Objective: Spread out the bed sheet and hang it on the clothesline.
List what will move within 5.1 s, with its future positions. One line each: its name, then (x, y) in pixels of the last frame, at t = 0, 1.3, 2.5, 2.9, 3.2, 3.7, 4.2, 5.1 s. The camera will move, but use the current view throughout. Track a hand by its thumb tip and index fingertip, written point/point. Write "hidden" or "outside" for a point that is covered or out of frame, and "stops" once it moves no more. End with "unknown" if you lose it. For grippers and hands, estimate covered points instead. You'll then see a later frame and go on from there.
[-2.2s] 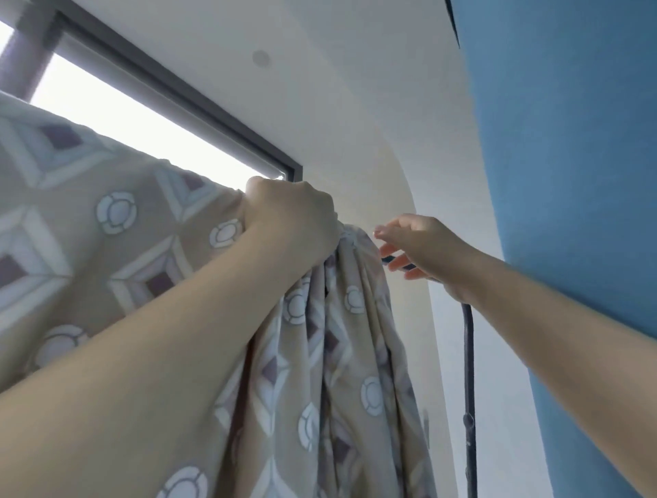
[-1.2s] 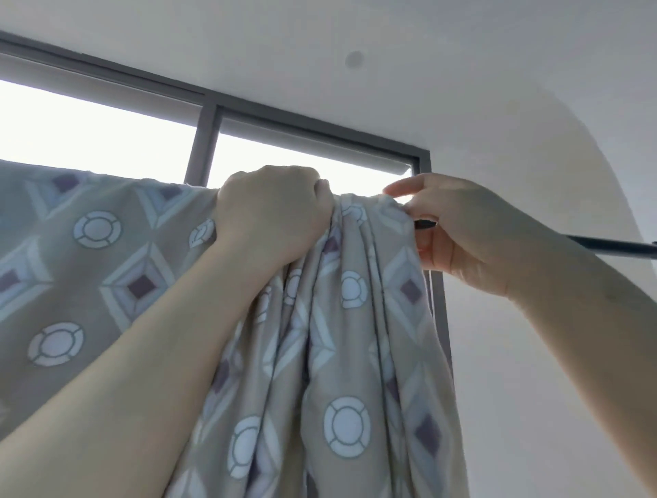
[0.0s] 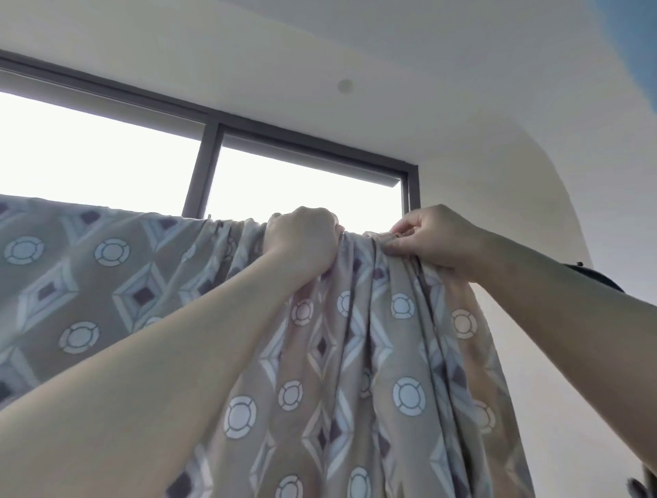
beige diamond-patterned bed sheet: (293, 354) (353, 353) (360, 355) (348, 356) (336, 357) (364, 362) (394, 370) (483, 351)
left hand: (323, 223)/(326, 237) (417, 229)/(398, 232) (360, 228)/(330, 257) (336, 224)/(310, 253) (315, 222)/(296, 251) (361, 229)/(336, 253) (432, 238)/(411, 249) (558, 263)/(543, 273)
right hand: (375, 244)/(384, 240) (476, 250)/(455, 247) (446, 243)/(449, 260) (411, 240)/(416, 267) (413, 237)/(423, 265) (459, 245)/(463, 274) (558, 262)/(554, 256) (629, 266)/(632, 267)

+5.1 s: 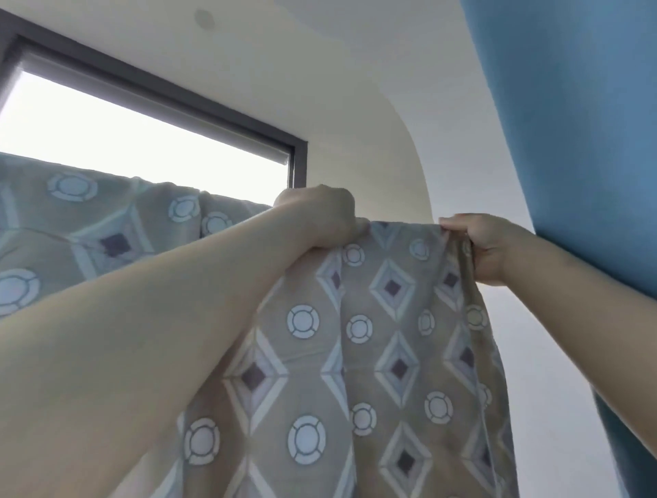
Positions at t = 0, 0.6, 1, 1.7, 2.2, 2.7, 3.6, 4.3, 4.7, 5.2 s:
beige diamond-patterned bed sheet: (287, 334) (351, 330) (349, 343) (258, 387) (269, 413) (254, 477) outside stops
left hand: (349, 217)/(331, 229) (418, 206)/(427, 210) (440, 238)/(448, 239) (411, 402)/(391, 361) (424, 482)/(401, 433) outside outside outside outside outside
right hand: (430, 227)/(431, 226) (506, 220)/(510, 224) (507, 285)/(504, 277) (433, 454)/(426, 438) (524, 475)/(548, 495) outside outside outside outside outside

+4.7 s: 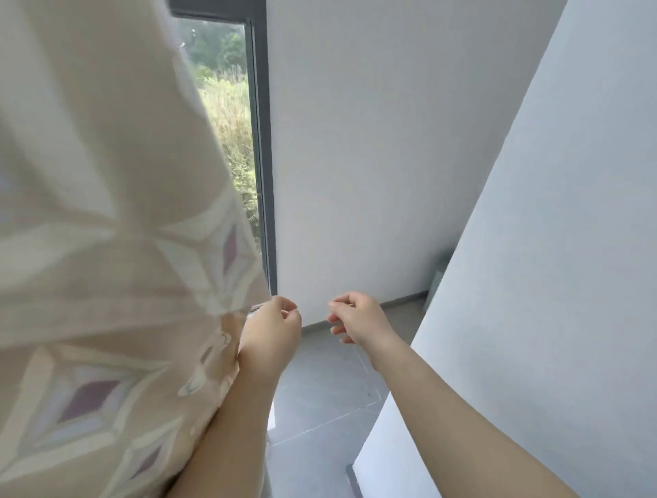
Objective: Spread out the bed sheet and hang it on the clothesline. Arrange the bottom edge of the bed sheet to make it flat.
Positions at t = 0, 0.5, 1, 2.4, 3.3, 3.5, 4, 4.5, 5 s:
beige diamond-patterned bed sheet: (113, 277) (113, 277) (113, 277) (113, 277) (113, 277) outside outside outside outside
left hand: (286, 309)/(297, 308) (216, 326)/(216, 326) (143, 331)/(144, 332) (143, 462)/(125, 484) (219, 430)/(223, 457) (200, 430)/(197, 457) (20, 424)/(7, 441) (75, 249)/(72, 229) (155, 81)/(136, 43)
right hand: (334, 303)/(329, 307) (253, 324)/(250, 327) (180, 311)/(176, 315) (102, 427)/(99, 447) outside outside outside outside/(22, 357) (27, 105)/outside

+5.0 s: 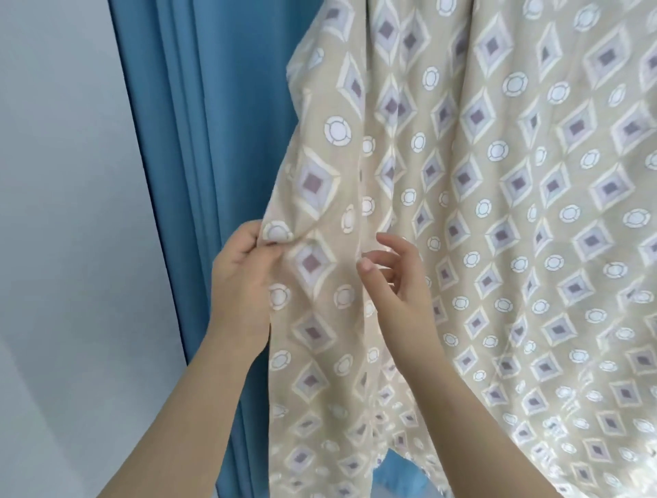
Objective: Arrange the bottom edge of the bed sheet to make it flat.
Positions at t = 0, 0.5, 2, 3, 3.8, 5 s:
beige diamond-patterned bed sheet: (467, 236) (442, 257) (392, 303) (406, 316) (423, 310) (423, 310)
left hand: (286, 237)/(291, 232) (305, 311)/(296, 292) (249, 398)/(237, 405) (262, 444)/(251, 450) (354, 475)/(328, 445) (626, 381)/(575, 339)
right hand: (358, 261)/(373, 235) (362, 329)/(367, 313) (355, 370)/(361, 380) (361, 416)/(360, 420) (467, 489)/(465, 483) (650, 336)/(656, 335)

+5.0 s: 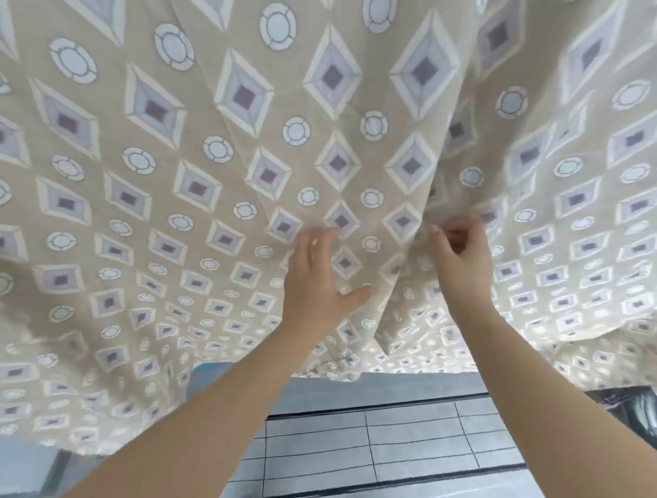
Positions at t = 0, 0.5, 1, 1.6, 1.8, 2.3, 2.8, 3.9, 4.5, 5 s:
beige diamond-patterned bed sheet: (328, 195) (359, 190) (356, 191) (360, 198) (361, 200) (366, 198) (367, 202) (509, 175) stops
left hand: (376, 287)/(340, 233) (370, 222)/(361, 227) (351, 265)/(327, 261) (346, 294)/(324, 294) (344, 306)/(322, 305) (351, 324)/(333, 325) (346, 317)/(329, 319) (567, 272)/(522, 259) outside/(656, 250) outside
right hand: (432, 226)/(443, 224) (467, 201)/(477, 207) (478, 240)/(490, 250) (467, 282)/(483, 296) (466, 293)/(480, 304) (483, 297)/(493, 312) (489, 309)/(493, 322) (652, 281)/outside outside outside

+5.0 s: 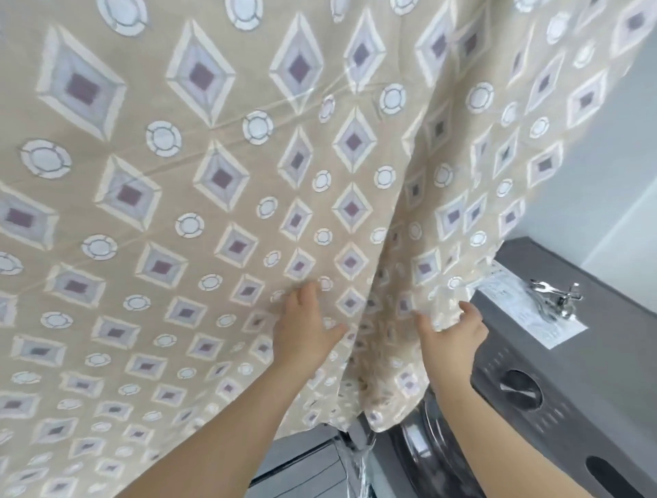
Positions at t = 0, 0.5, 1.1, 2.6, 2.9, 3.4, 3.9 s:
beige diamond-patterned bed sheet: (246, 211) (276, 221) (299, 205) (298, 217) (301, 222) (308, 214) (319, 214)
left hand: (346, 322)/(316, 287) (366, 277)/(329, 295) (392, 252)/(339, 234) (363, 311)/(358, 312) (376, 329)/(371, 331) (374, 334)/(360, 339) (396, 258)/(365, 247)
right hand: (415, 312)/(456, 301) (438, 285)/(455, 303) (467, 301)/(446, 297) (459, 287)/(470, 301) (453, 298)/(462, 304) (453, 292)/(457, 296) (470, 255)/(478, 267)

